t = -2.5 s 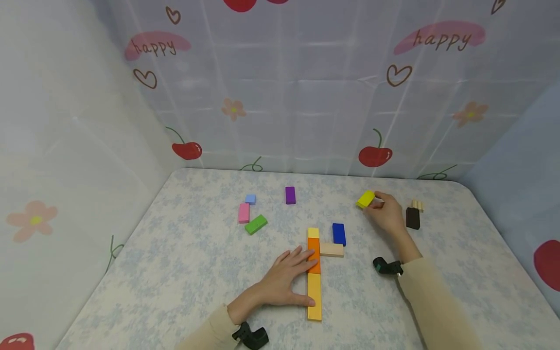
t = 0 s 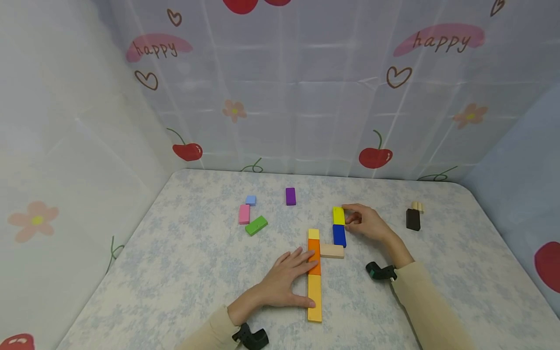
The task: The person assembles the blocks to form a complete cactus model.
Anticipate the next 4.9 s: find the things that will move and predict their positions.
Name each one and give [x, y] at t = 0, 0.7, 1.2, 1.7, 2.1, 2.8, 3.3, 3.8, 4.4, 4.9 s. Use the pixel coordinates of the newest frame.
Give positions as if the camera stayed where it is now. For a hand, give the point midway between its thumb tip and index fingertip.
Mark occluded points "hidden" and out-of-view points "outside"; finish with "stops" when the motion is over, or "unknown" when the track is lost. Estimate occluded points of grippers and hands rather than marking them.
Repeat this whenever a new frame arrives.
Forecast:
purple block: [291, 196] [291, 196] [291, 196] [291, 196] [291, 196] [291, 196] [291, 196] [290, 197] [298, 198] [311, 207]
right hand: [346, 217] [349, 215] [340, 229] [339, 235] stops

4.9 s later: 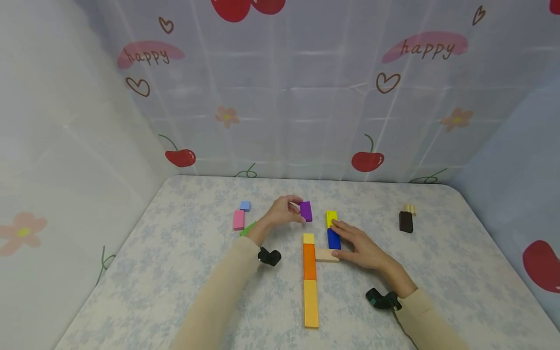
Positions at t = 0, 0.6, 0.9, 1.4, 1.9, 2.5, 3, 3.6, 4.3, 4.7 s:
purple block: [305, 211] [307, 220] [307, 222] [310, 228] stops
left hand: [307, 211] [309, 220] [309, 222] [307, 223] [311, 224] [312, 225] [311, 226] [309, 221] [314, 249] [314, 258]

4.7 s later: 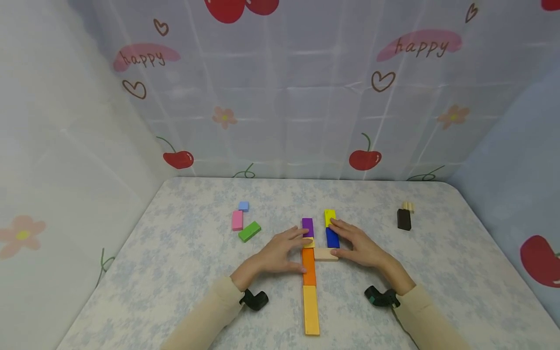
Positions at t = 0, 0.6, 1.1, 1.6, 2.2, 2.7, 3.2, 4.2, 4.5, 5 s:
dark brown block: [403, 219] [403, 219] [403, 219] [403, 219] [403, 219] [398, 217] [397, 216] [353, 189] [330, 189] [312, 199]

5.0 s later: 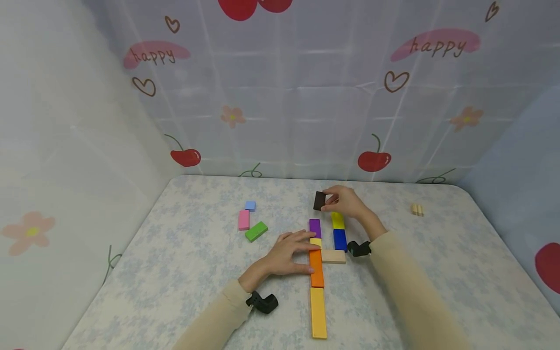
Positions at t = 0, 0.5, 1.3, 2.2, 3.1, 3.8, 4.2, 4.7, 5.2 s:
dark brown block: [319, 200] [316, 207] [315, 211] stops
right hand: [325, 201] [321, 207] [320, 211] [320, 212] [340, 201] [425, 199] [424, 206] stops

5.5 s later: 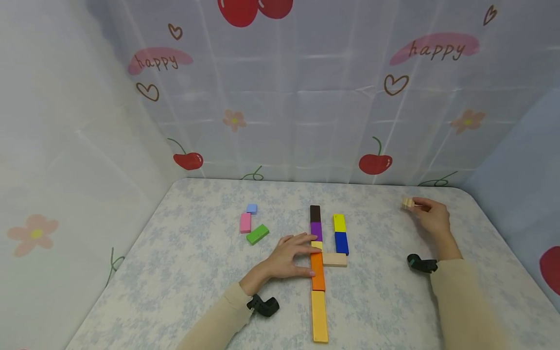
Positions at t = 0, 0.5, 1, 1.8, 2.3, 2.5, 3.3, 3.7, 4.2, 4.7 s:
small ridged wooden block: [409, 202] [360, 192] [327, 188] [316, 197] stops
right hand: [415, 202] [368, 190] [333, 187] [321, 197] [319, 201] [319, 201] [322, 197] [335, 200] [344, 227] [342, 241]

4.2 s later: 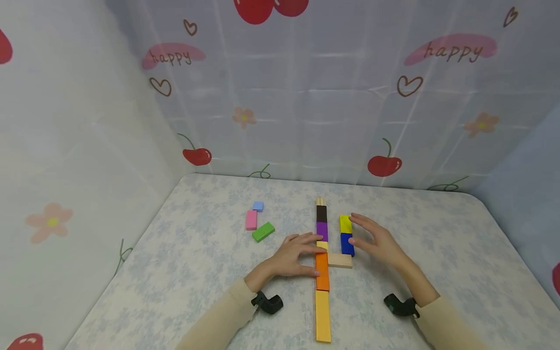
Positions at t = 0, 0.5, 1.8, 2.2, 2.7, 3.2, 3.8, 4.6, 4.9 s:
green block: [263, 231] [263, 231] [263, 231] [263, 231] [263, 231] [264, 231] [278, 225] [302, 237] [303, 239]
left hand: [325, 263] [326, 263] [323, 247] [284, 224] [263, 232] [262, 235] [275, 227] [298, 237] [300, 238]
right hand: [351, 228] [348, 242] stops

